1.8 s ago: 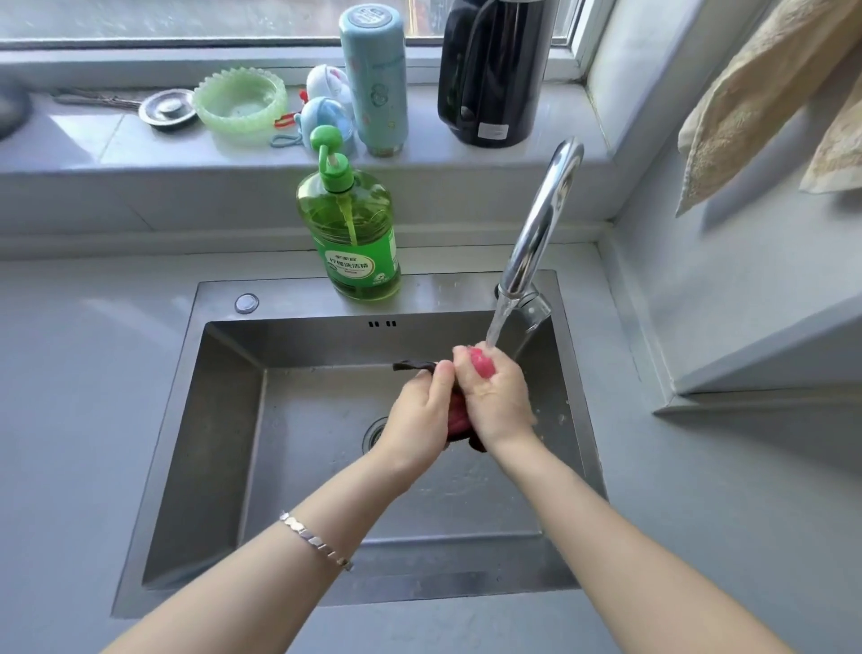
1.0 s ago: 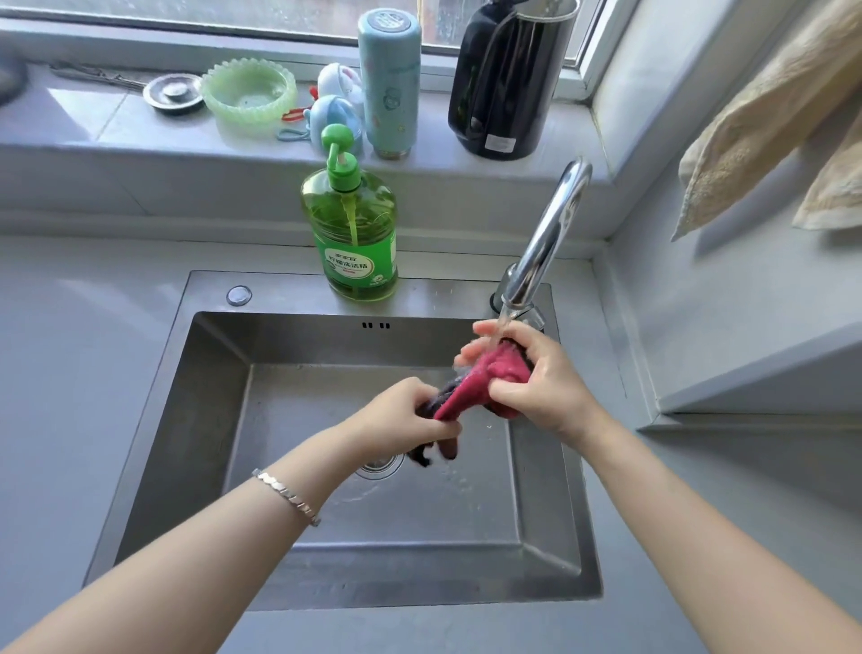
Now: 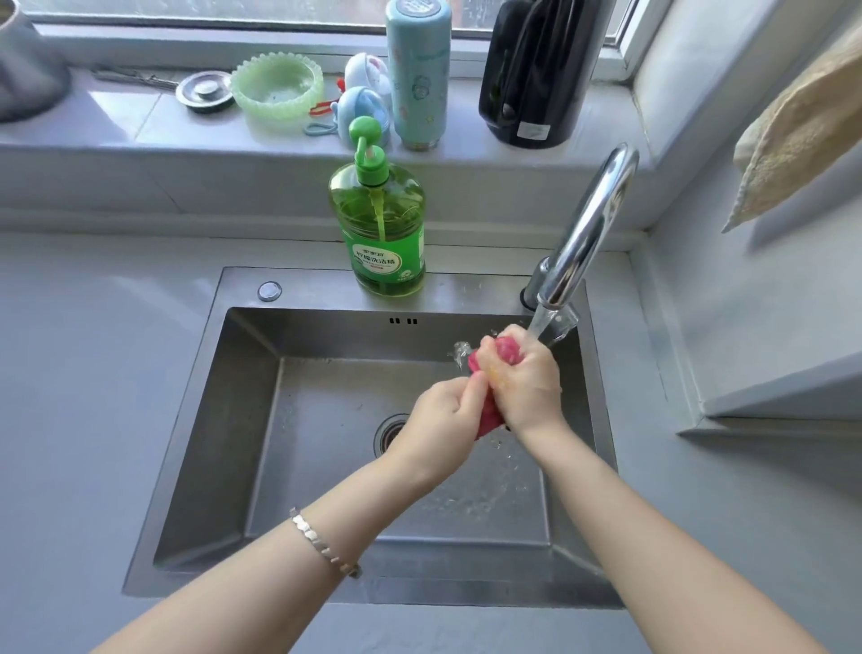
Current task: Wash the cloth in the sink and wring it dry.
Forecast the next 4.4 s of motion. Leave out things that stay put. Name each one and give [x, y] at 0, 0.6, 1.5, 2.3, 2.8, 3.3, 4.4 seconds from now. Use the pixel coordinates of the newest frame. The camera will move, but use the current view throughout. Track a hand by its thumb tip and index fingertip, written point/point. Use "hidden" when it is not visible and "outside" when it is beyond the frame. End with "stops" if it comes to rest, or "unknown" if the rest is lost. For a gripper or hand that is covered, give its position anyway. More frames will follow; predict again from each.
pink cloth with black trim: [492, 384] [511, 390] [506, 396] [509, 393] [495, 389] [494, 407] [467, 464]
left hand: [484, 365]/[490, 419] [502, 349]/[512, 373] [496, 344]/[508, 367] [497, 346]/[495, 371] [502, 370]/[498, 378] [500, 408]/[517, 412] [473, 502]/[463, 498]
right hand: [474, 339]/[490, 369] [488, 354]/[484, 386] [476, 363]/[489, 413] [525, 376]/[524, 378] [545, 355]/[540, 342] [488, 468]/[490, 369] [478, 474]/[464, 407]

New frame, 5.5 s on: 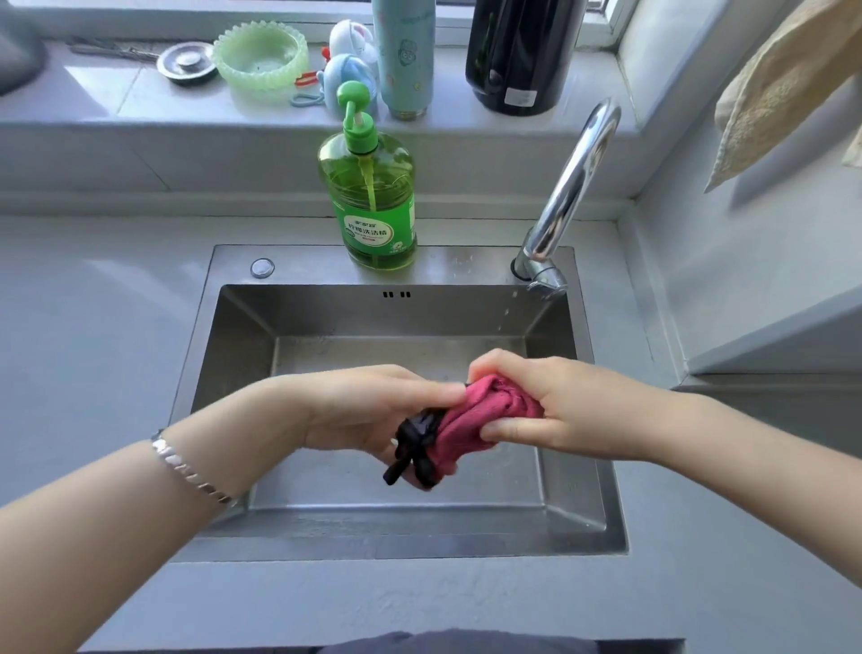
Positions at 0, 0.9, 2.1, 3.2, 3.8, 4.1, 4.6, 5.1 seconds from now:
pink cloth with black trim: [465, 421] [485, 404] [473, 378] [477, 436] [464, 443] [470, 449] [459, 437] [458, 436]
left hand: [474, 397]/[480, 442] [475, 423]/[443, 418] [477, 407]/[456, 409] [458, 428]/[476, 478] [427, 426]/[437, 420] [365, 413]/[376, 422] [357, 420]/[374, 416] [358, 430]/[367, 399]
right hand: [471, 433]/[463, 390] [483, 402]/[516, 401] [484, 414]/[471, 372] [459, 428]/[461, 404] [467, 471]/[492, 444] [565, 385]/[535, 404] [547, 425]/[544, 401] [544, 433]/[533, 405]

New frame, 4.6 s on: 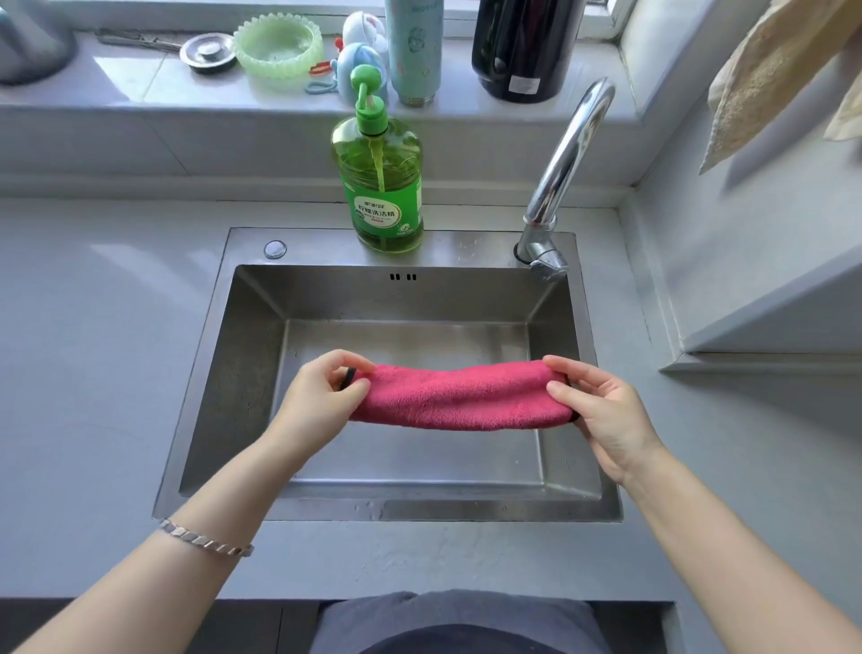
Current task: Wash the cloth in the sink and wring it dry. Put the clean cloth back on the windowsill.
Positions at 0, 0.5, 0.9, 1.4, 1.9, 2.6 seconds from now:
pink cloth with black trim: [461, 396] [460, 398] [461, 396] [462, 371] [418, 359] [65, 203]
left hand: [365, 381]/[381, 375] [366, 390]/[374, 362] [367, 383]/[358, 393] [470, 366]/[489, 367] [392, 369]/[395, 345] [37, 217]/[37, 177]
right hand: [544, 387]/[541, 363] [541, 397]/[532, 372] [544, 395]/[553, 397] [445, 408]/[467, 364] [443, 332]/[436, 318] [90, 220]/[84, 173]

